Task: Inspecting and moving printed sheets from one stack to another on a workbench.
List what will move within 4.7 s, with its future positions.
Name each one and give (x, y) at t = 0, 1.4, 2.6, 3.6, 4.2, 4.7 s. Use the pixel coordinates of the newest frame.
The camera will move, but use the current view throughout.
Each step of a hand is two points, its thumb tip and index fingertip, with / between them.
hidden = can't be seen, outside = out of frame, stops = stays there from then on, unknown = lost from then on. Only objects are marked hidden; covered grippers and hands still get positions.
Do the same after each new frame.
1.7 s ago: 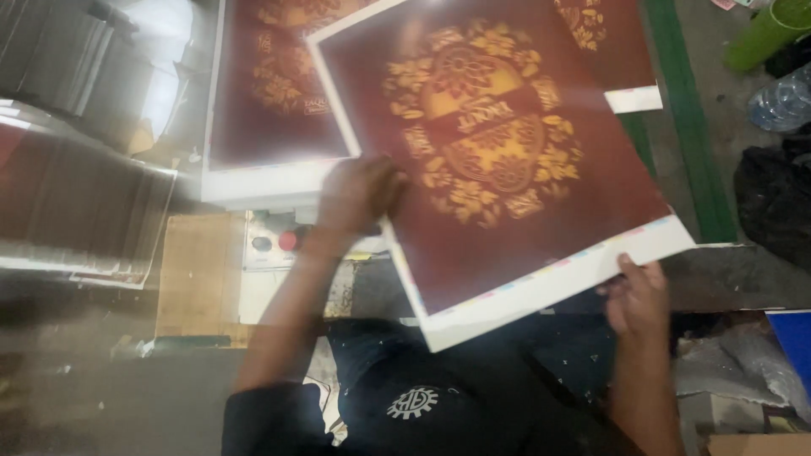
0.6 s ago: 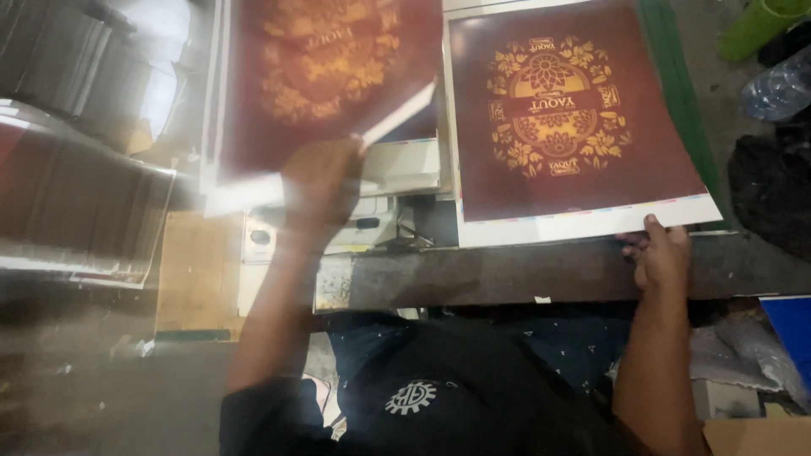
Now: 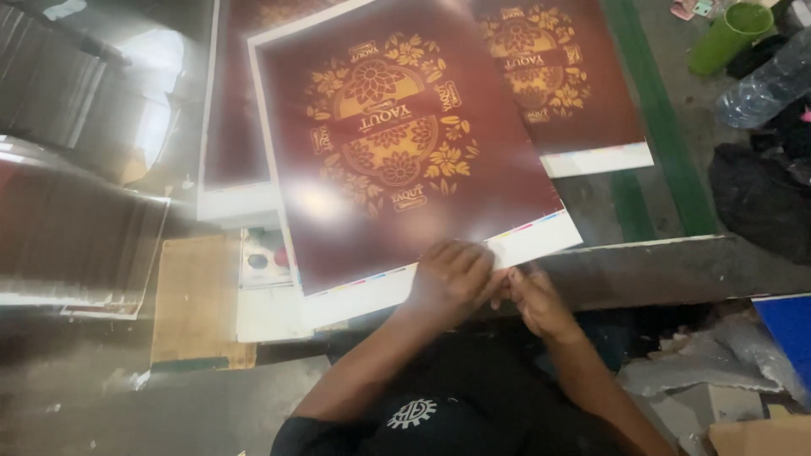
maroon and gold printed sheet: (384, 123) (547, 167) (548, 60) (548, 60) hidden hidden
maroon and gold printed sheet: (238, 82) (300, 78) (456, 190) (554, 177) (587, 160) (587, 160)
maroon and gold printed sheet: hidden hidden (264, 93) (315, 93) (311, 90) (449, 142)
left hand: (502, 273)/(488, 260) (374, 202)/(350, 177) (495, 296)/(489, 274) (365, 202)/(359, 195) (337, 185)/(336, 171) (480, 286)/(478, 258)
right hand: (516, 271)/(497, 267) (667, 289)/(673, 277) (502, 259)/(491, 251) (638, 244)/(638, 238) (575, 244)/(575, 226) (567, 256)/(571, 234)

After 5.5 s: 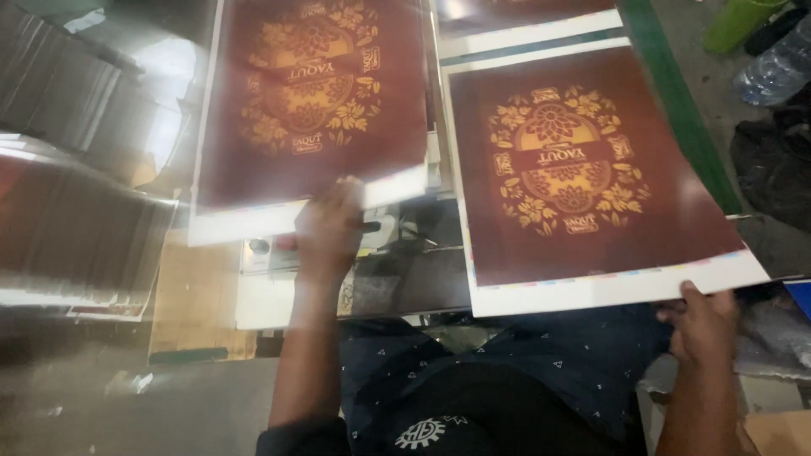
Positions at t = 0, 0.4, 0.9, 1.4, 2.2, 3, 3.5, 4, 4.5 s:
maroon and gold printed sheet: (558, 158) (550, 104) (544, 54) (544, 54) hidden hidden hidden hidden hidden
maroon and gold printed sheet: (313, 79) (304, 78) (363, 60) (497, 114) (558, 156) (539, 60) (539, 60) (539, 60) hidden
maroon and gold printed sheet: hidden hidden (228, 106) (228, 106) (304, 91) (375, 98) (494, 119) (580, 154) (574, 158)
maroon and gold printed sheet: hidden hidden hidden hidden hidden (228, 71) (228, 71) (314, 45) (320, 78)
left hand: (349, 203)/(351, 182) (349, 209)/(355, 185) (449, 227)/(450, 203) (425, 239)/(414, 207) (324, 211)/(328, 193) (457, 250)/(455, 222) (374, 190)/(372, 172) (355, 179)/(338, 155) (328, 200)/(331, 192)
right hand: (686, 283)/(696, 265) (656, 200)/(658, 189) (529, 243)/(525, 219) (654, 245)/(664, 223) (688, 278)/(698, 262) (536, 258)/(536, 225) (643, 254)/(648, 238) (713, 306)/(721, 290) (687, 288)/(703, 264)

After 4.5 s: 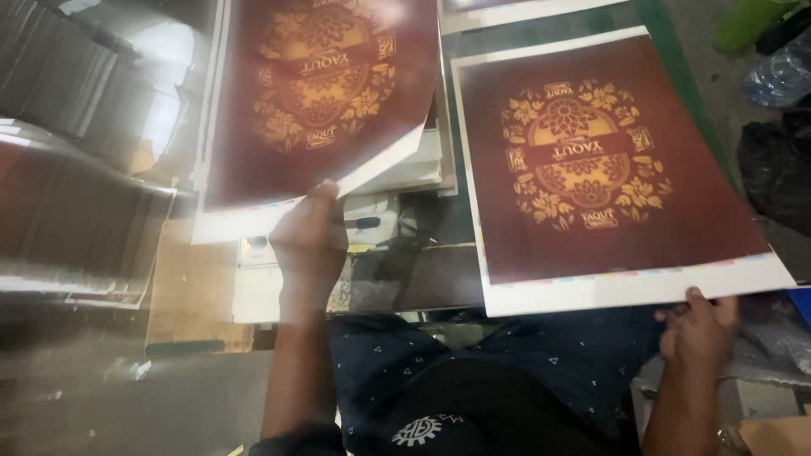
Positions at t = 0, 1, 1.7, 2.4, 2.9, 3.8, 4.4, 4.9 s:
maroon and gold printed sheet: (580, 155) (559, 20) (559, 20) hidden hidden hidden hidden hidden
maroon and gold printed sheet: (323, 70) (415, 93) (577, 134) (560, 110) (556, 51) (556, 51) hidden hidden
maroon and gold printed sheet: hidden (251, 47) (251, 47) (320, 28) (340, 46) (589, 119) (577, 121) outside
left hand: (330, 196)/(332, 188) (494, 269)/(486, 251) (377, 182)/(339, 142) (337, 154)/(337, 150) (373, 196)/(378, 178) (369, 176)/(338, 140) (350, 151)/(347, 155) (356, 165)/(351, 156)
right hand: (690, 289)/(707, 265) (507, 260)/(498, 241) (705, 283)/(715, 257) (644, 205)/(649, 194) (563, 232)/(562, 213) (690, 287)/(696, 278) (653, 249)/(659, 236) (637, 208)/(656, 199)

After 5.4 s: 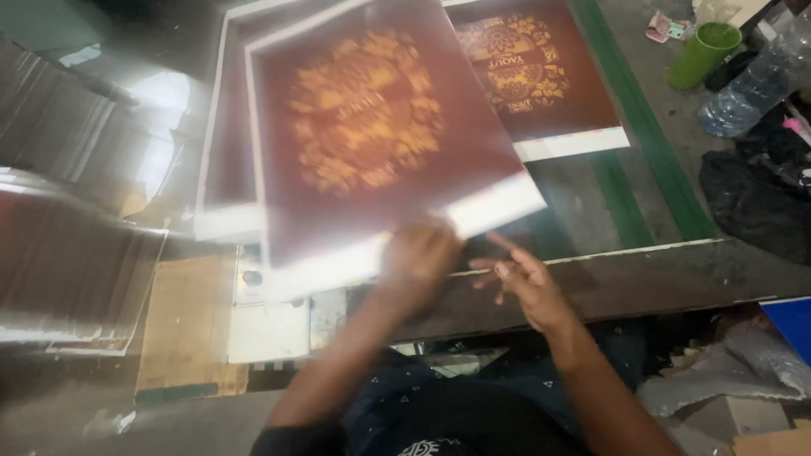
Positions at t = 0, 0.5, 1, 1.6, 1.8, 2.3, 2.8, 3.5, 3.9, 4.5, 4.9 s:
maroon and gold printed sheet: (365, 111) (469, 137) (551, 178) (518, 111) (518, 111) (518, 111) (518, 111) hidden hidden hidden hidden
maroon and gold printed sheet: (231, 127) (231, 127) (309, 96) (309, 109) (328, 131) (457, 138) (549, 194) (529, 142) (540, 102) stops
maroon and gold printed sheet: hidden hidden hidden hidden hidden (293, 95) (293, 95) (308, 96) (376, 139) (512, 165) (568, 196)
maroon and gold printed sheet: hidden hidden hidden hidden hidden hidden hidden hidden (233, 119) (233, 119) (309, 92)
left hand: (451, 256)/(453, 239) (387, 222)/(373, 209) (340, 215)/(339, 200) (350, 215)/(350, 202) (402, 244)/(398, 229) (435, 252)/(427, 227) (366, 216)/(345, 194) (324, 179)/(322, 182) (474, 288)/(473, 272) (359, 218)/(328, 185) (350, 215)/(322, 201)
right hand: (502, 268)/(491, 245) (622, 268)/(627, 247) (678, 306)/(681, 291) (617, 215)/(616, 207) (559, 253)/(559, 235) (600, 259)/(603, 242) (680, 314)/(684, 299) (636, 242)/(637, 232) (507, 292)/(497, 264) (658, 296)/(658, 286) (695, 330)/(699, 321)

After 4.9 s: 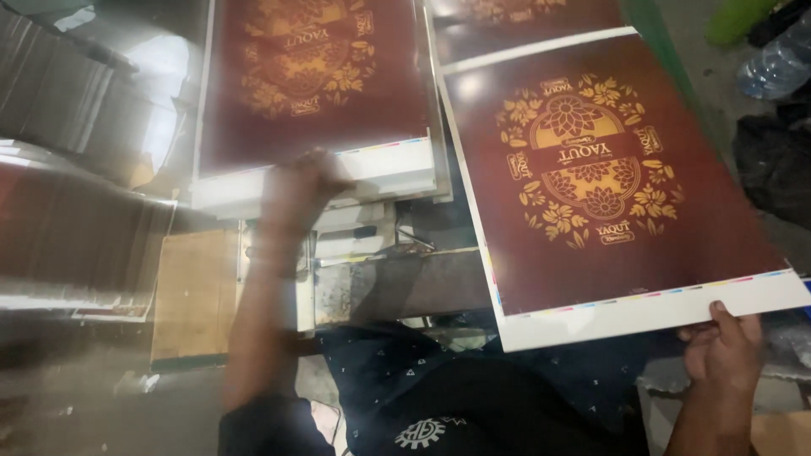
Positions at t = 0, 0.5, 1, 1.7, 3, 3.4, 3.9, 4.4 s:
maroon and gold printed sheet: (585, 161) (558, 134) (549, 75) (549, 75) hidden hidden hidden hidden
maroon and gold printed sheet: (304, 48) (306, 50) (365, 103) (540, 140) (544, 95) (544, 95) (544, 95) hidden
maroon and gold printed sheet: hidden hidden (220, 87) (220, 87) (340, 123) (442, 111) (552, 147) (566, 167)
left hand: (354, 184)/(324, 169) (312, 150)/(314, 161) (438, 247)/(430, 236) (363, 190)/(336, 149) (421, 261)/(416, 250) (517, 300)/(516, 277) (361, 190)/(328, 147) (300, 150)/(297, 158)
right hand: (712, 302)/(718, 292) (657, 245)/(664, 231) (578, 249)/(579, 228) (672, 276)/(678, 256) (637, 233)/(648, 219) (556, 273)/(548, 264) (687, 291)/(698, 267) (699, 310)/(706, 294)

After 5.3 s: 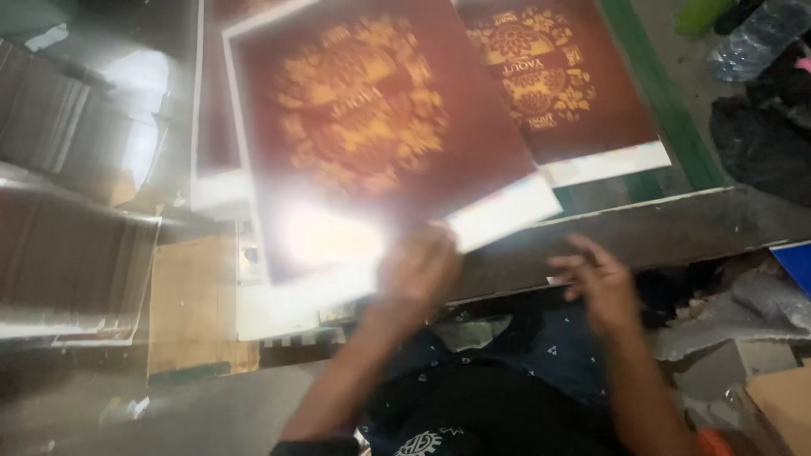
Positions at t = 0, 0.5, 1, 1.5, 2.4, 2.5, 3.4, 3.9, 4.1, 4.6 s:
maroon and gold printed sheet: (359, 104) (425, 145) (576, 166) (553, 156) (535, 48) (535, 48) (535, 48) hidden hidden hidden
maroon and gold printed sheet: (215, 89) (215, 89) (215, 89) (301, 62) (305, 49) (303, 38) (558, 137) (547, 134) (538, 98) (521, 47)
maroon and gold printed sheet: hidden hidden hidden hidden (399, 100) (399, 100) (399, 100) (309, 55) stops
left hand: (452, 253)/(451, 237) (519, 346)/(518, 304) (389, 186)/(347, 148) (366, 170)/(350, 165) (321, 133)/(322, 139) (304, 111)/(309, 118) (382, 188)/(333, 148) (363, 183)/(342, 179) (350, 177)/(342, 165) (336, 178)/(334, 174)
right hand: (573, 259)/(571, 238) (580, 277)/(579, 265) (704, 325)/(712, 315) (667, 264)/(672, 250) (604, 258)/(604, 236) (579, 260)/(576, 238) (684, 271)/(694, 255) (658, 238)/(668, 219) (635, 179)/(643, 164) (603, 232)/(605, 213)

